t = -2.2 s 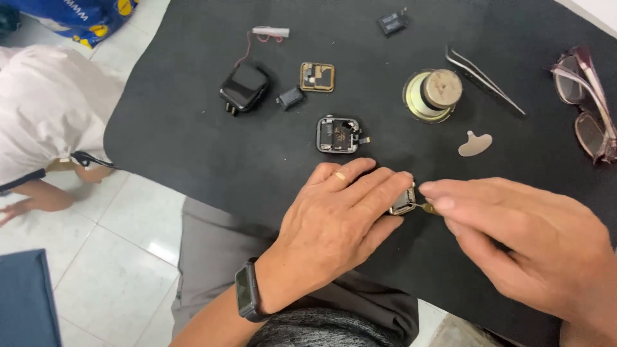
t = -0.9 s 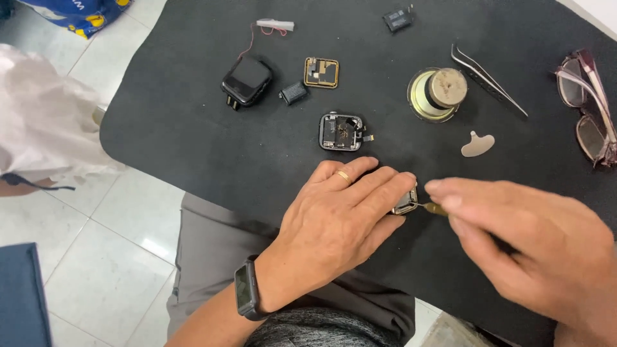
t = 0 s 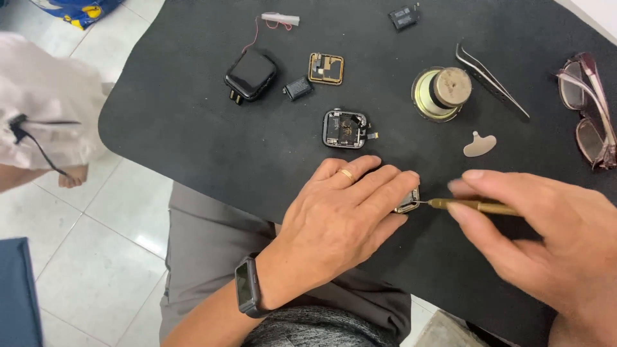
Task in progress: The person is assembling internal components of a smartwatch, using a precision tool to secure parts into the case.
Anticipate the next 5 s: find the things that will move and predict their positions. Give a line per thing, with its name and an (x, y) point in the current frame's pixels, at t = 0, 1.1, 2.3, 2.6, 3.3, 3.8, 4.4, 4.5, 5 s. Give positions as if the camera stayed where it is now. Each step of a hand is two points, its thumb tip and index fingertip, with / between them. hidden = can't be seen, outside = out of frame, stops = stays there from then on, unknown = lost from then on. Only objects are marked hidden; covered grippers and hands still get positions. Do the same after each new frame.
silver smartwatch case: (408, 199) (408, 200) (418, 185) (425, 210) (433, 200) (442, 198) (443, 202) stops
gold precision screwdriver: (470, 205) (439, 208) (482, 173) (474, 163) (501, 190) (492, 203) (495, 207) (495, 208) (490, 213)
left hand: (400, 209)/(412, 181) (401, 210)/(411, 183) (418, 211)/(429, 192) (431, 220)/(437, 192) (414, 207)/(453, 180) (421, 204)/(448, 189) (423, 206)/(448, 194) stops
right hand: (456, 203)/(473, 176) (458, 212)/(453, 199) (462, 177)/(469, 141) (455, 165)/(457, 128) (480, 182)/(486, 149) (482, 187)/(483, 173) (480, 187)/(479, 174) (482, 189)/(479, 174) (466, 196)/(476, 184)

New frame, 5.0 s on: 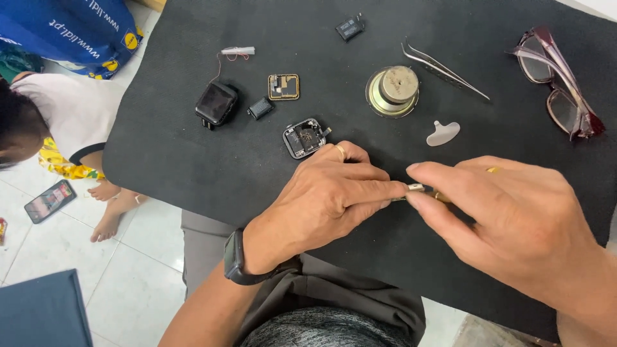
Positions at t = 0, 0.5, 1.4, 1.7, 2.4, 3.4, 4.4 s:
silver smartwatch case: (409, 191) (406, 193) (400, 196) (398, 197) (406, 190) stops
right hand: (421, 183)/(422, 171) (420, 179)/(415, 172) (426, 195)/(405, 185) (423, 193)/(407, 182) (408, 183)/(415, 169) (418, 183)/(416, 175) (417, 186)/(421, 177)

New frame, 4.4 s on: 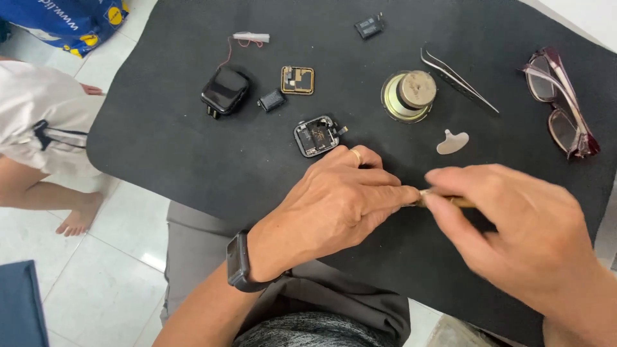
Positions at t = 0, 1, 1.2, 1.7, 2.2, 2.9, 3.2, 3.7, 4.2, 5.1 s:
gold precision screwdriver: (460, 202) (420, 208) (451, 208) (463, 201) (456, 207) (457, 203) (458, 202) (420, 207) (456, 202) (454, 205)
right hand: (434, 193)/(440, 185) (434, 197)/(431, 192) (433, 193)/(433, 187) (431, 187)/(444, 179) (438, 193)/(440, 185) (430, 188)/(437, 186) (429, 187)/(437, 182) (433, 197)/(428, 190) (434, 189)/(437, 184) (439, 194)/(439, 189)

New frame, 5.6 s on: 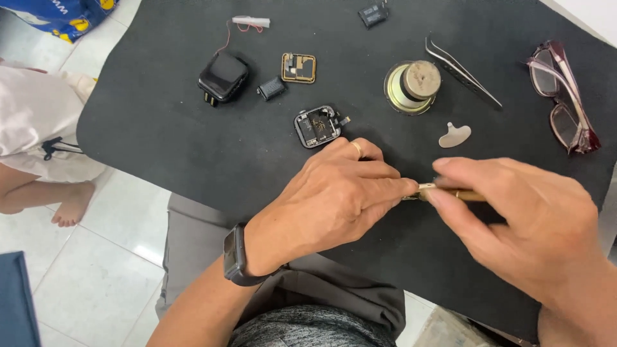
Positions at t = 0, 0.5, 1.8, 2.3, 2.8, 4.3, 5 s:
gold precision screwdriver: (465, 195) (425, 200) (425, 199) (422, 202) (420, 200) (460, 200) (421, 200)
right hand: (439, 180)/(448, 173) (440, 196)/(433, 183) (439, 185)/(446, 179) (444, 192)/(432, 187) (434, 193)/(434, 185) (435, 178)/(437, 169) (442, 194)/(428, 182)

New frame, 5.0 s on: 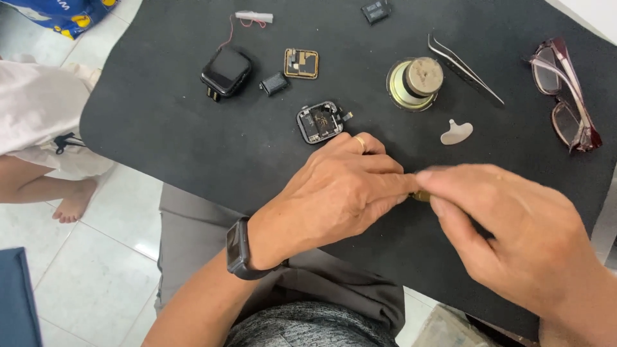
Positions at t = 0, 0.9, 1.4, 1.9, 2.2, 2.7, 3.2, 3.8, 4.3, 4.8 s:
gold precision screwdriver: (422, 196) (457, 198) (458, 196) (458, 195) (451, 198) (454, 196) (459, 195) (453, 198) (416, 195) (454, 197)
left hand: (405, 190)/(426, 177) (405, 191)/(418, 180) stops
right hand: (443, 189)/(430, 177) (439, 182)/(442, 175) (431, 189)/(426, 185) (431, 175)/(439, 161) (438, 180)/(433, 170) (439, 174)/(442, 177) (439, 175)/(441, 164) (443, 179)/(436, 169) (435, 180)/(434, 173) (435, 180)/(438, 172)

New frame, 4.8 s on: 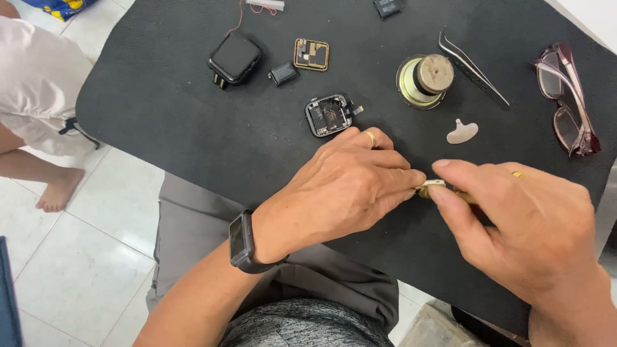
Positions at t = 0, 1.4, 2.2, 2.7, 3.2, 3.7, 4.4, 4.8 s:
gold precision screwdriver: (463, 196) (442, 195) (441, 195) (442, 195) (440, 196) (467, 192) (469, 193) (463, 191)
right hand: (444, 178)/(447, 170) (451, 185)/(458, 177) (454, 184)/(455, 177) (455, 185)/(457, 178) (455, 184)/(447, 176) (449, 178)/(457, 173) (490, 166)/(480, 172) (482, 167)/(475, 168)

